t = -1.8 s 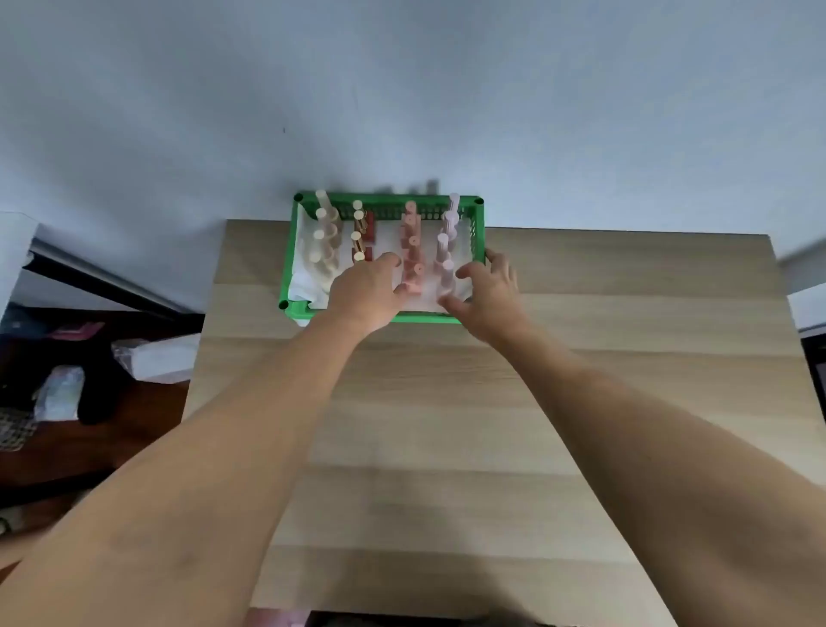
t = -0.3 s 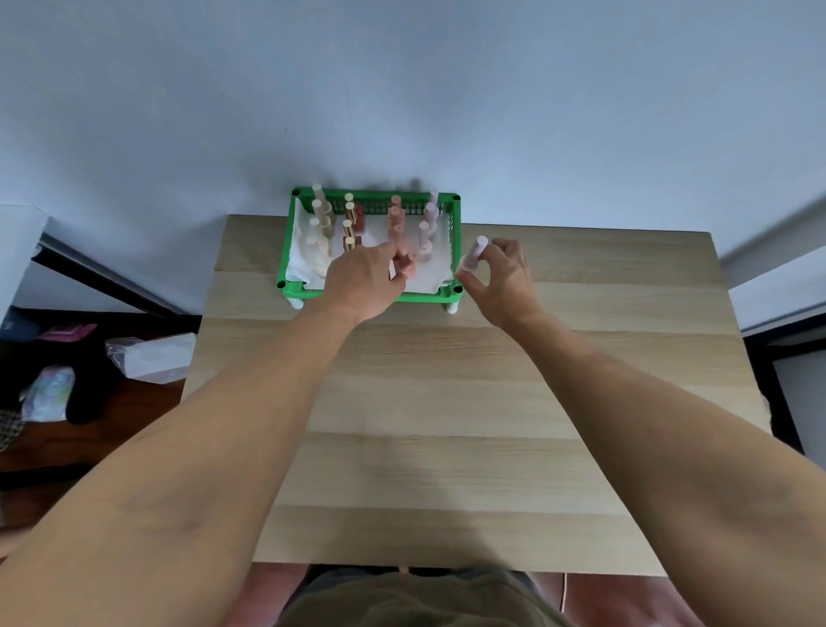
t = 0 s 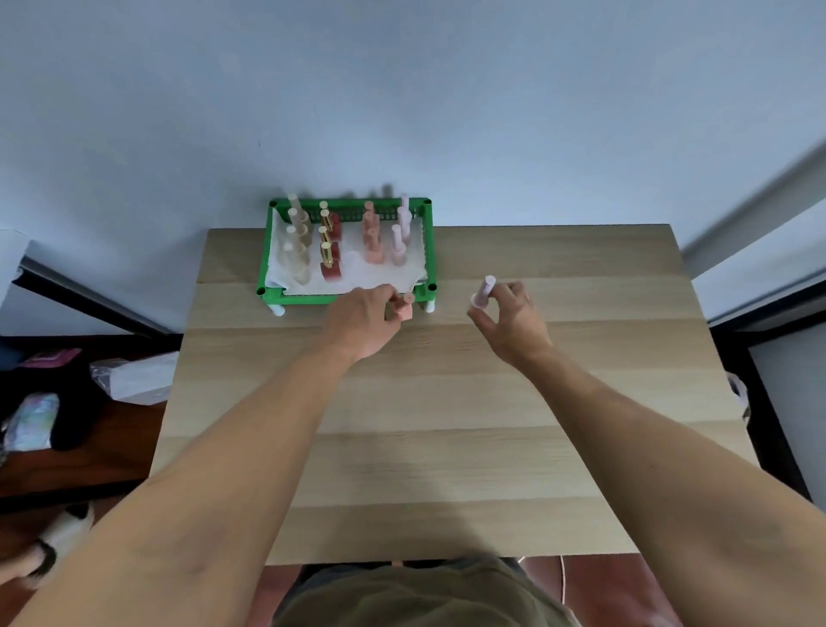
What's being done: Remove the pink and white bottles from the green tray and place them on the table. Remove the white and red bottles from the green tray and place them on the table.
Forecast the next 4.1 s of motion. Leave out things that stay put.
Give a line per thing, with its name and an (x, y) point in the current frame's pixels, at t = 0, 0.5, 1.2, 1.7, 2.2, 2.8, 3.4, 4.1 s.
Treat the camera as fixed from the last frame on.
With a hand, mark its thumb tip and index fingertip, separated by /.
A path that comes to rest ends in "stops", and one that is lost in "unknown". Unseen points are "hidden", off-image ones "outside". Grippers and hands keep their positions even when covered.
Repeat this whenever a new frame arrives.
pale lilac-pink nail polish bottle: (483, 293) (551, 370) (585, 391) stops
square salmon-pink nail polish bottle: (403, 306) (446, 375) (479, 388) stops
left hand: (397, 311)/(395, 299) (442, 375)/(443, 369) (476, 390)/(474, 379) (480, 397)/(477, 380) (444, 362)/(445, 363) (325, 307)/(300, 336) (297, 276)/(279, 263) (303, 274)/(287, 266)
right hand: (473, 310)/(481, 301) (542, 383)/(551, 379) (575, 395)/(588, 398) (584, 405)/(583, 398) (600, 367)/(591, 365) (432, 300)/(441, 309) (345, 272)/(347, 256) (325, 272)/(336, 263)

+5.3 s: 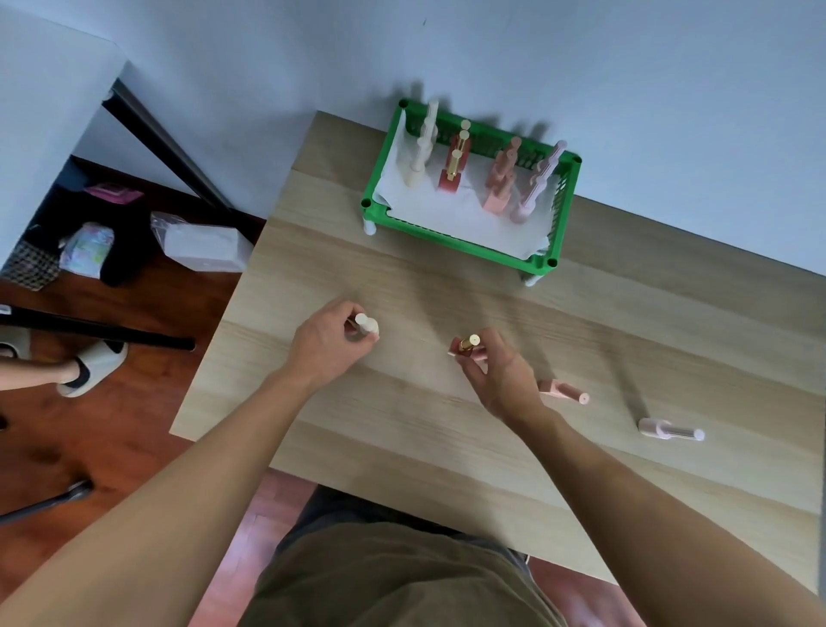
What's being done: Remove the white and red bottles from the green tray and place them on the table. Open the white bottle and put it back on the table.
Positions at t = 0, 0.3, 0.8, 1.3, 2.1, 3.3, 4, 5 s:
cream-white nail polish bottle: (366, 324) (367, 332) (368, 333) (370, 333) (372, 333) (383, 332) (390, 287) (373, 282)
red nail polish bottle with gold cap: (466, 346) (455, 350) (448, 353) stops
left hand: (375, 337)/(364, 326) (375, 343)/(367, 332) (376, 353)/(364, 331) (356, 351)/(356, 328) (329, 330)/(332, 319) (366, 347)/(366, 331) (376, 317)/(374, 298) (369, 309)/(364, 287)
right hand: (460, 356)/(472, 350) (452, 360)/(461, 351) (456, 376)/(467, 349) (463, 365)/(468, 364) (358, 327)/(365, 319) (408, 330)/(393, 322) (407, 253)/(400, 241) (366, 217)/(400, 248)

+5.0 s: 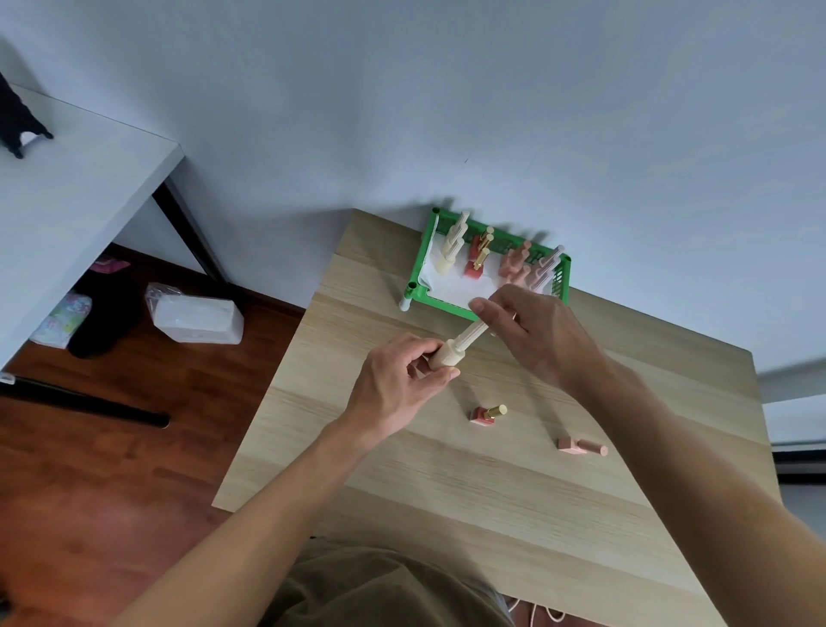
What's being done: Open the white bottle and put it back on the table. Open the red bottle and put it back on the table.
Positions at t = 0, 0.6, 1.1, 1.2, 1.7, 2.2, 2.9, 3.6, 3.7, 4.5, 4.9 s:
cream-white nail polish bottle: (453, 349) (452, 352) (448, 348) (448, 349) (446, 355) (442, 363) (416, 381) stops
left hand: (454, 371)/(447, 353) (452, 372)/(445, 355) (448, 372)/(441, 356) (448, 372)/(441, 357) (446, 376)/(441, 358) (443, 381)/(442, 360) (413, 403)/(410, 383) (395, 416)/(388, 398) (392, 423)/(388, 411) (478, 428)/(476, 403) (485, 425)/(474, 412)
right hand: (479, 299)/(492, 322) (475, 307)/(503, 337) (486, 333)/(477, 314) (483, 328)/(478, 322) (464, 312)/(495, 342) (456, 333)/(486, 355) (504, 418)/(510, 404) (493, 411)/(500, 399) (495, 412)/(501, 402) (508, 410)/(501, 400) (512, 407)/(503, 398)

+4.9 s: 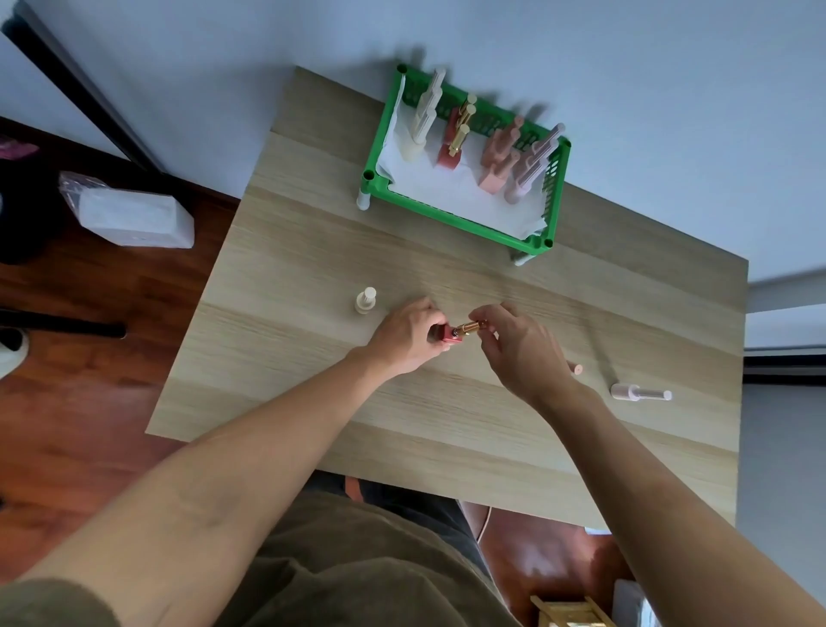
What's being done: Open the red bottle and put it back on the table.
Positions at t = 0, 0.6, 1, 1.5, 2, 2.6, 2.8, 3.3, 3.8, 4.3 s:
red nail polish bottle with gold cap: (453, 332) (464, 323) (471, 309) (480, 308) (479, 310) (468, 302) (469, 296) (472, 294) (473, 302) (467, 318)
left hand: (453, 344)/(442, 330) (465, 335)/(455, 331) (466, 320)/(460, 316) (477, 318)/(472, 310) (474, 323)/(467, 313) (464, 316)/(463, 301) (462, 312)/(460, 297) (464, 311)/(462, 292) (468, 317)/(466, 298) (466, 331)/(458, 317)
right hand: (483, 327)/(473, 316) (510, 303)/(491, 289) (509, 270)/(492, 258) (506, 262)/(528, 297) (513, 300)/(508, 267) (503, 256)/(529, 305) (503, 255)/(511, 279) (505, 271)/(513, 273) (497, 287)/(515, 294) (550, 328)/(550, 315)

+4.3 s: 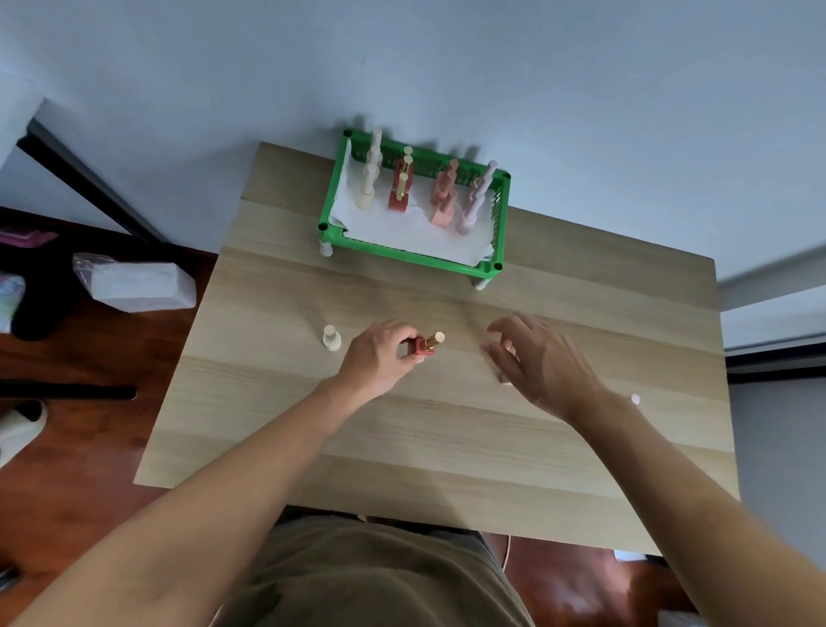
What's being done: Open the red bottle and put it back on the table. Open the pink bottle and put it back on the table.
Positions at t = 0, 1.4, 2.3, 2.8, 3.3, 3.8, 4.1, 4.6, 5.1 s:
square salmon-pink nail polish bottle: (505, 378) (505, 378) (521, 376) (529, 369) (532, 367) (535, 370) (535, 369) (529, 374) (535, 384)
left hand: (424, 356)/(417, 343) (434, 400)/(430, 395) (521, 387)/(510, 373) (517, 382)/(506, 374) (526, 380)/(519, 371) (532, 381)/(527, 372) (528, 381)/(524, 373) (527, 387)/(524, 380) (530, 398)/(525, 388)
right hand: (488, 344)/(492, 332) (538, 376)/(538, 367) (558, 371)/(545, 363) (569, 364)/(555, 353) (572, 364)/(558, 353) (570, 351)/(578, 374) (572, 349)/(571, 376) (562, 370)/(569, 369) (567, 370)/(571, 365)

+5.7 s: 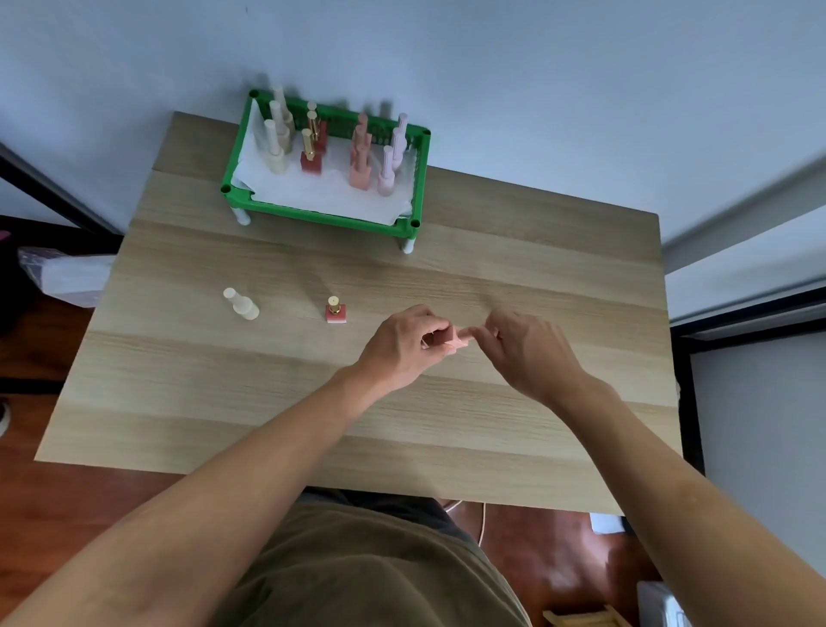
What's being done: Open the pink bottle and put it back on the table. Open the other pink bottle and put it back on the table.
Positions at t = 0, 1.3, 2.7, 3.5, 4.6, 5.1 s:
pale lilac-pink nail polish bottle: (549, 342) (549, 342) (570, 349) (566, 342) (537, 328) (535, 329)
square salmon-pink nail polish bottle: (453, 337) (437, 327) (435, 325) (435, 325) (435, 325) hidden
left hand: (450, 351)/(447, 341) (440, 336)/(435, 321) (518, 370)/(514, 351) (538, 367)/(529, 351) (514, 346)/(508, 339) (512, 346)/(508, 337)
right hand: (473, 325)/(490, 336) (571, 348)/(568, 346) (578, 355)/(572, 341) (589, 348)/(581, 337) (560, 320)/(558, 323) (555, 306)/(568, 328)

